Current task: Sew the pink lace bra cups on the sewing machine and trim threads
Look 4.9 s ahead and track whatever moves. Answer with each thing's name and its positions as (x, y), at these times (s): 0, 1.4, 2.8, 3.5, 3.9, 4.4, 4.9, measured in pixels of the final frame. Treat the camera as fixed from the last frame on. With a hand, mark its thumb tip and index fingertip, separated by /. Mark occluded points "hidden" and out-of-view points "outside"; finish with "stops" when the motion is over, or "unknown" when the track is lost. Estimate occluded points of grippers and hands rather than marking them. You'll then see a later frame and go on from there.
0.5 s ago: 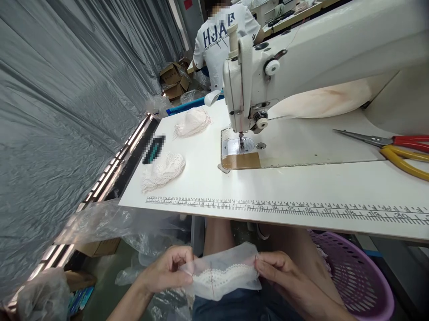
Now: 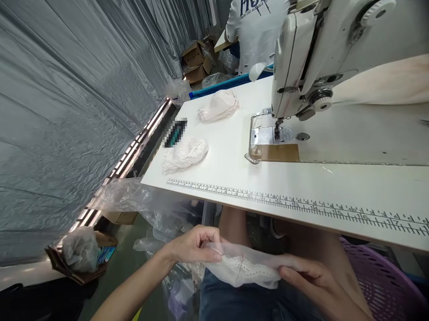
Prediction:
pale pink lace bra cup with mesh: (240, 267) (240, 264) (250, 275) (251, 277) (247, 267) (254, 181) (275, 155)
pale pink lace bra cup with mesh: (245, 267) (244, 263) (263, 276) (262, 278) (257, 269) (367, 144) (398, 139)
left hand: (223, 261)/(216, 256) (211, 248)/(202, 247) (221, 268)/(218, 262) (228, 269)/(223, 262) (230, 256)/(222, 247) (282, 148)/(270, 151) (254, 175)/(250, 177)
right hand: (278, 271)/(262, 267) (276, 249)/(269, 268) unknown

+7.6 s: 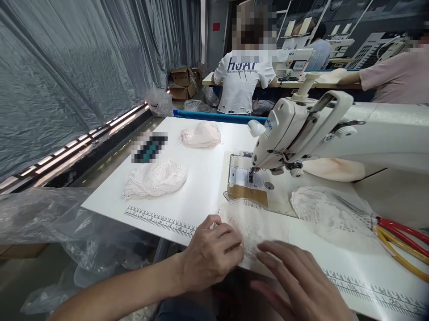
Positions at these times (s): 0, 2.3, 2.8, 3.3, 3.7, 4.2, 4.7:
pale pink lace bra cup with mesh: (247, 227) (247, 207) (250, 173) (248, 171) (253, 174) (252, 169) (234, 172)
left hand: (237, 248)/(240, 250) (252, 227)/(245, 219) (259, 200)/(253, 181) (261, 197)/(252, 184) (255, 191)/(249, 193) (244, 174)/(242, 179) (219, 187)/(220, 194)

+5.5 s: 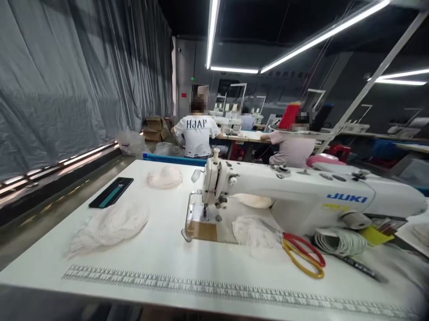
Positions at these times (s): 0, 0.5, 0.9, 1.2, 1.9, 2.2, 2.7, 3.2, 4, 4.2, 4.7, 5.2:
pale pink lace bra cup with mesh: (257, 235) (258, 233) (237, 306) outside outside outside outside outside outside outside outside outside

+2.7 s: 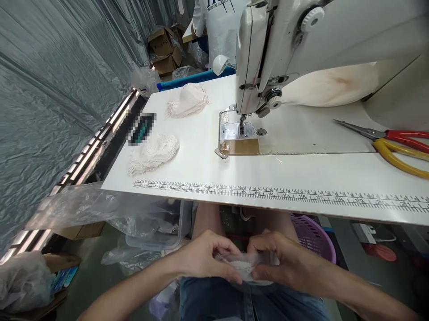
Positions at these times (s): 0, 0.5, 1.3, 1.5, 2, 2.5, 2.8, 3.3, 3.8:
pale pink lace bra cup with mesh: (244, 267) (237, 269) (237, 269) (235, 271) (217, 251) (223, 263) (224, 267) (223, 268) (220, 267)
pale pink lace bra cup with mesh: (248, 269) (242, 272) (243, 272) (242, 273) (223, 251) (227, 264) (228, 269) stops
left hand: (244, 284)/(246, 268) (242, 265)/(238, 267) (234, 272)/(232, 269) (233, 274)/(230, 270) (227, 256)/(222, 256) (220, 271)/(221, 263) (221, 274)/(221, 265) (218, 271)/(221, 263) (220, 266)/(224, 259)
right hand: (254, 272)/(256, 274) (252, 272)/(248, 260) (249, 277)/(249, 279) (248, 272)/(250, 280) (238, 252)/(223, 227) (238, 272)/(242, 269) (242, 278)/(240, 272) (239, 270)/(241, 273) (234, 261)/(246, 272)

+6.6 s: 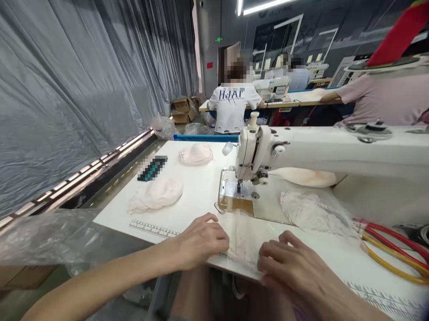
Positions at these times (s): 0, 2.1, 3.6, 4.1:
left hand: (225, 242)/(223, 251) (232, 252)/(233, 258) (230, 256)/(235, 261) (228, 258)/(233, 262)

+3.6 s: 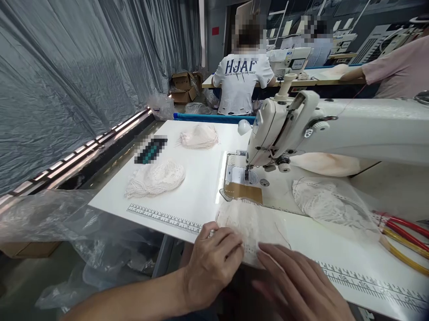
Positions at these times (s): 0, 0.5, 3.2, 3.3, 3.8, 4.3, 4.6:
pale pink lace bra cup with mesh: (251, 228) (252, 226) (244, 167) (244, 166) (249, 171) (246, 166) (240, 163)
left hand: (239, 247)/(243, 250) (236, 249)/(241, 252) (261, 202)/(247, 182) (263, 201)/(248, 180) (255, 196)/(246, 187) (248, 180)/(246, 173) (224, 171)/(224, 180)

